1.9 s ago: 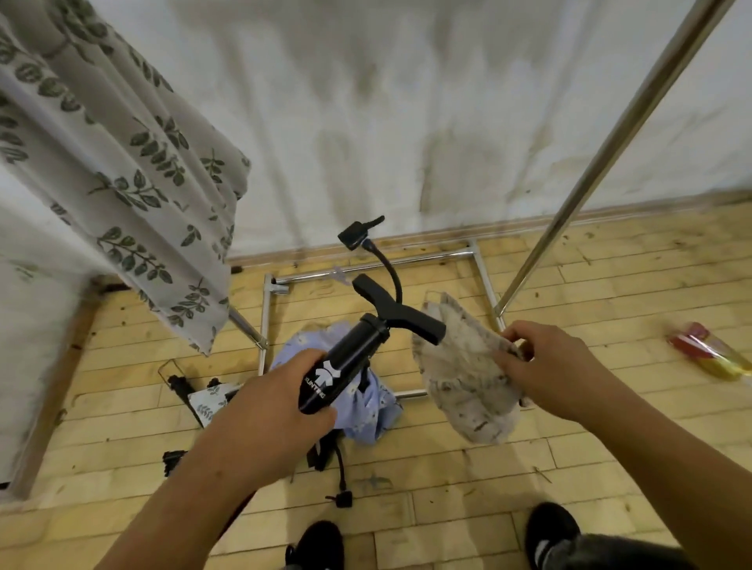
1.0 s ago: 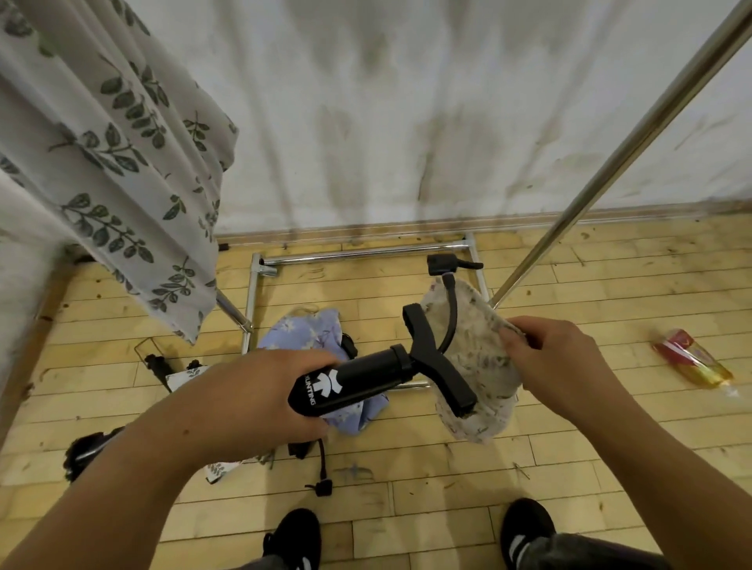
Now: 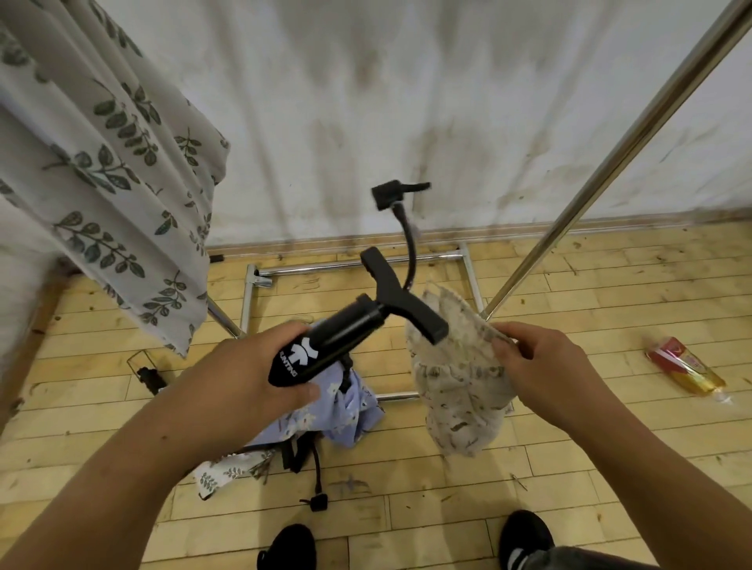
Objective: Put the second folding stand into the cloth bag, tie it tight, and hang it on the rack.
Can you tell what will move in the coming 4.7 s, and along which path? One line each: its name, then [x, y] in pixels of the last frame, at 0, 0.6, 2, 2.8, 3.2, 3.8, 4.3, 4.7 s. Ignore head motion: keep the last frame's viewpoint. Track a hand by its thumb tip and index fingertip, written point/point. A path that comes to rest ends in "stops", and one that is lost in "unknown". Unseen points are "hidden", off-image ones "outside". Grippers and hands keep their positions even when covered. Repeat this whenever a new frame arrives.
black hand pump (folding stand): [296, 358] [399, 385] [451, 378] [462, 371] [468, 371] [478, 350] [486, 345] [494, 346]
cream cartoon-print drawstring bag: [461, 374] [440, 310] [375, 396] [361, 363] [369, 340] [334, 314] [315, 313] [321, 308]
left hand: [324, 387]/[330, 339] [419, 394]/[417, 319] [335, 337]/[330, 336] [306, 288]/[327, 286] [305, 284]/[320, 268] [270, 266]/[281, 243] [269, 253]/[268, 230] [278, 266]/[277, 227]
right hand: [492, 335]/[473, 323] [423, 340]/[397, 358] [431, 408]/[407, 394] [429, 383]/[420, 360] [435, 382]/[424, 360] [450, 369]/[443, 350] [458, 365]/[464, 335] [461, 367]/[464, 335]

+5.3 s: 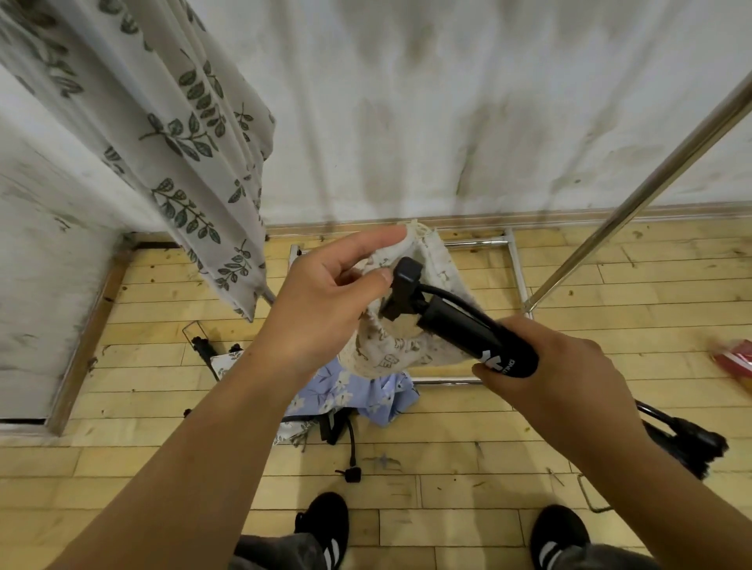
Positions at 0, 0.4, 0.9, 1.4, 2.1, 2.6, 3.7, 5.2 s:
black hand pump (folding stand): [523, 358] [509, 372] [487, 397] [493, 417] [492, 425] [511, 378] [479, 396] [441, 325]
cream cartoon-print drawstring bag: [405, 317] [416, 316] [410, 319] [438, 321] [442, 312] [461, 389] [448, 382] [471, 393]
left hand: [388, 267]/[403, 223] [393, 274]/[413, 233] [376, 272]/[408, 242] [408, 293]/[444, 260] [451, 355]/[501, 329] [430, 336]/[486, 312] [415, 320]/[441, 270] [411, 305]/[402, 331]
right hand: [475, 367]/[480, 332] [462, 377]/[475, 346] [451, 405]/[447, 317] [448, 397]/[448, 319] [469, 375]/[438, 348] [503, 353]/[478, 352] [483, 316]/[462, 347] [504, 309]/[500, 347]

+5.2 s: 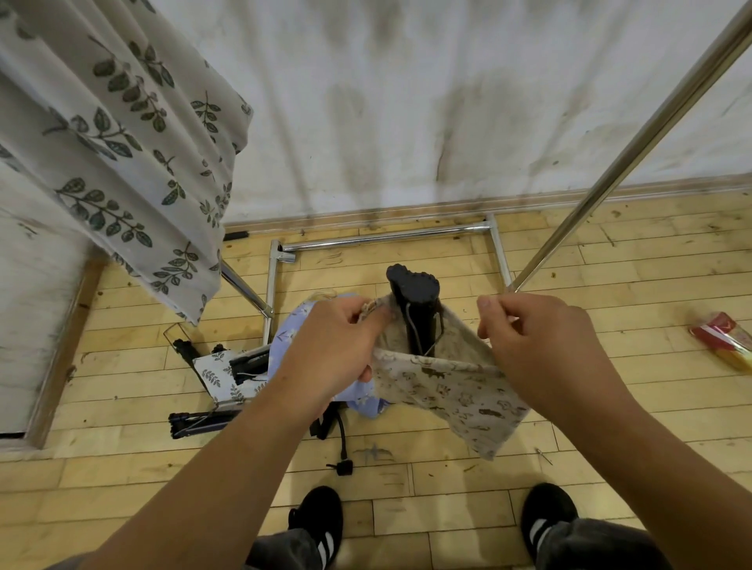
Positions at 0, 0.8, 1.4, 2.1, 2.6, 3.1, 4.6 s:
black hand pump (folding stand): [417, 315] [464, 328] [449, 345] [450, 346] [445, 346] hidden [449, 324]
cream cartoon-print drawstring bag: [449, 382] [431, 359] [425, 360] [477, 402] [474, 382] [453, 383] [457, 347]
left hand: [386, 296]/[379, 323] [382, 296]/[383, 318] [396, 288]/[403, 321] [478, 370]/[456, 296] [510, 383]/[471, 300] [441, 320]/[441, 294] [449, 352]/[461, 283]
right hand: [478, 295]/[476, 334] [448, 333]/[456, 315] [431, 360]/[438, 337] [499, 271]/[466, 272] [487, 266]/[453, 283] [482, 260]/[447, 265] [430, 350]/[434, 321]

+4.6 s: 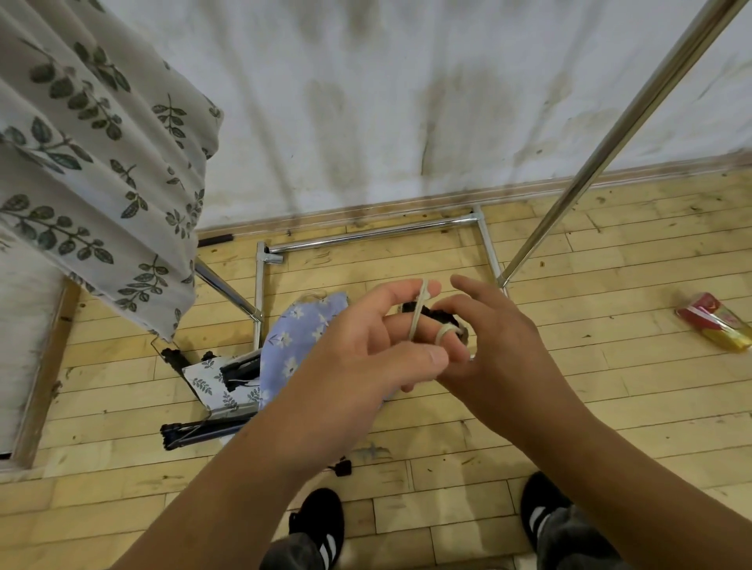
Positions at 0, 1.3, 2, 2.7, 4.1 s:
black hand pump (folding stand): [437, 323] [436, 345] [423, 356] hidden [426, 348]
cream cartoon-print drawstring bag: [447, 347] [427, 377] [436, 391] [433, 375] [421, 390]
left hand: [437, 355]/[447, 282] [418, 364]/[416, 288] [441, 360]/[453, 362] [443, 337]/[451, 342] [422, 324]/[441, 340]
right hand: [419, 351]/[423, 319] [437, 313]/[450, 358] [424, 314]/[423, 366] [424, 315]/[406, 350] [442, 320]/[446, 350]

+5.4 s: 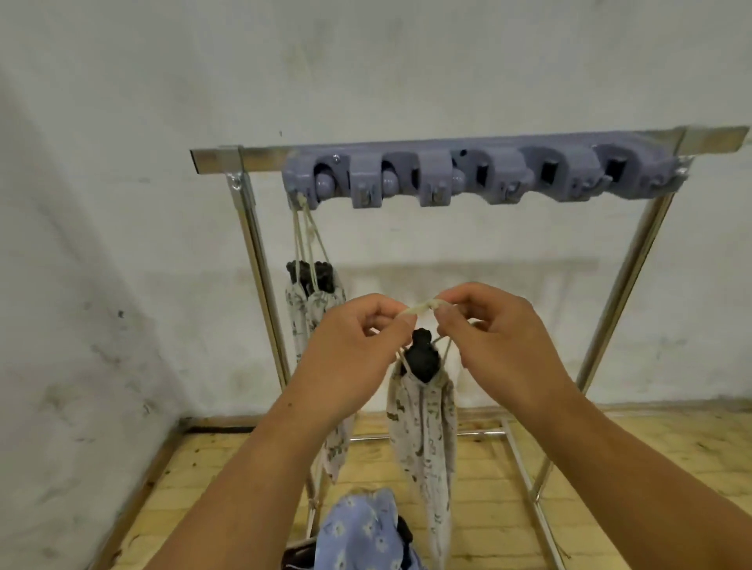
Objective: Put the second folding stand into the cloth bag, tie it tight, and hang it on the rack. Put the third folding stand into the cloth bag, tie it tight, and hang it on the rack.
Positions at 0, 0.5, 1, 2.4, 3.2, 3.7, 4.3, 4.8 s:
black hand pump (folding stand): [421, 362] [372, 255] [373, 266] hidden hidden hidden hidden hidden
cream cartoon-print drawstring bag: [423, 441] [376, 356] [377, 359] [385, 406] stops
lavender floral drawstring bag: [358, 531] [358, 531] [358, 531] [358, 531] [358, 531] [358, 530] [445, 554] [490, 548]
left hand: [413, 307]/[419, 317] [353, 181]/[363, 186] [359, 203]/[368, 209] [350, 510]/[355, 514] outside [369, 565]/[376, 565] [456, 510]/[459, 517] [468, 490]/[476, 487]
right hand: [437, 299]/[430, 303] [389, 184]/[383, 182] [378, 205]/[368, 207] [403, 499]/[402, 501] outside outside outside/[484, 514] [489, 567]/outside

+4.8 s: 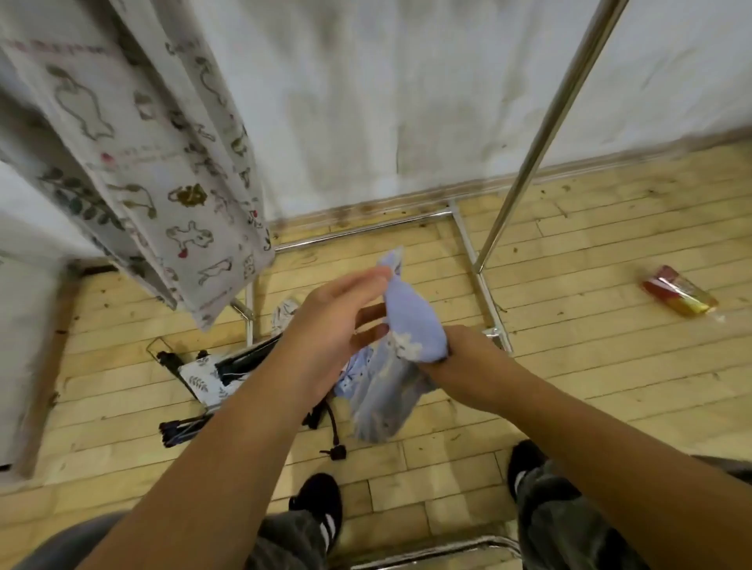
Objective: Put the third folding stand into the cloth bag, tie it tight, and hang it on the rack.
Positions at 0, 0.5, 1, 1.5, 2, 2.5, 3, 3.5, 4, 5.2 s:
lavender floral drawstring bag: [397, 353] [426, 306] [391, 345] [393, 289] [416, 305] [401, 334] [374, 349] [382, 357] [389, 347] [378, 307]
left hand: [383, 278]/[395, 271] [405, 359]/[403, 366] [386, 269]/[395, 299] [391, 282]/[390, 282] [402, 314]/[413, 279] [369, 286]/[378, 290] [365, 290]/[375, 292] [377, 311]/[381, 306] [367, 316]/[376, 306] [366, 305]/[372, 295]
right hand: [415, 353]/[418, 365] [429, 264]/[418, 271] [412, 278]/[396, 308] [406, 297]/[402, 279] [404, 304]/[401, 283] [466, 296]/[445, 277] [444, 301]/[444, 278] [465, 358]/[463, 362] [452, 395]/[456, 396] [452, 411]/[450, 407]

